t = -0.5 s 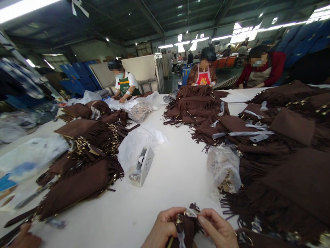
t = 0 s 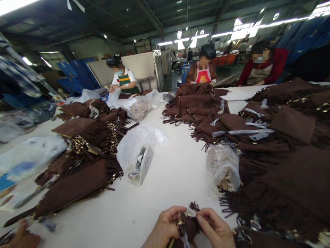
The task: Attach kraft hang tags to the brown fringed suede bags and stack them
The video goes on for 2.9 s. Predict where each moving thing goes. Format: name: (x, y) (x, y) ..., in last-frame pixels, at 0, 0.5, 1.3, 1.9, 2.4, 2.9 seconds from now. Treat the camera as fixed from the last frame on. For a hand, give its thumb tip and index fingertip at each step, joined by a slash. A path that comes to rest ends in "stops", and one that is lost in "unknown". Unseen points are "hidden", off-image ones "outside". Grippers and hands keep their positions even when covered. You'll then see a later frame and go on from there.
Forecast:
brown fringed suede bag: (188, 231) (188, 233) (193, 237) (197, 243) (200, 247) (201, 245)
left hand: (178, 239)/(187, 213) (181, 240)/(188, 218) (186, 247)/(195, 225) (190, 239)/(197, 233) (195, 234)/(198, 237) (190, 220)/(188, 225)
right hand: (198, 215)/(198, 222) (198, 217)/(199, 223) (197, 222)/(196, 226) (203, 233)/(194, 231) unknown

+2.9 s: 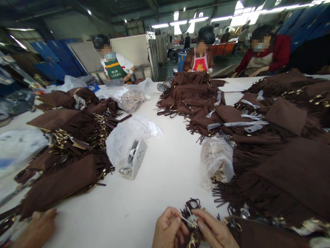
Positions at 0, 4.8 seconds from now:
left hand: (183, 214)/(181, 218) (182, 210)/(184, 202)

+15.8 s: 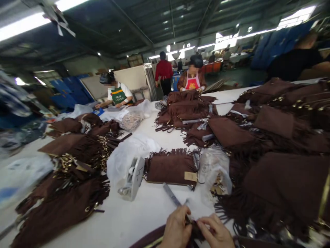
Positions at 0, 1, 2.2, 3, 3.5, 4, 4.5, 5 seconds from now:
brown fringed suede bag: (161, 240) (172, 244) (162, 247) outside outside outside outside outside
left hand: (189, 227)/(194, 219) (186, 224)/(186, 213) (187, 239)/(194, 230) (192, 229)/(193, 243) (187, 211)/(188, 223) (190, 216)/(190, 220) (191, 227)/(191, 227) (186, 220)/(187, 221)
right hand: (199, 222)/(199, 227) (192, 223)/(190, 229) (194, 230)/(189, 234) (200, 247)/(194, 240) (197, 235)/(193, 232) (193, 223)/(192, 234) (195, 222)/(195, 234) outside

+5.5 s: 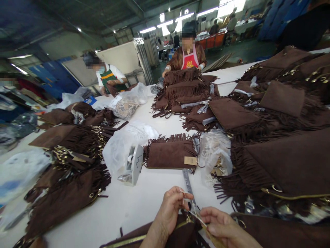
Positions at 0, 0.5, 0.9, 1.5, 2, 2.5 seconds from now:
kraft hang tag: (213, 238) (198, 218) (191, 207) (191, 203) (185, 200) (184, 195)
left hand: (184, 195)/(183, 195) (186, 198)/(184, 197) (184, 195)/(182, 195) (180, 197)/(178, 197) (182, 201)/(183, 201) (184, 198)/(179, 186)
right hand: (210, 231)/(201, 217) (197, 220)/(194, 211) (199, 210)/(194, 213) (197, 207)/(192, 208) (191, 202)/(183, 197) (190, 198)/(189, 198)

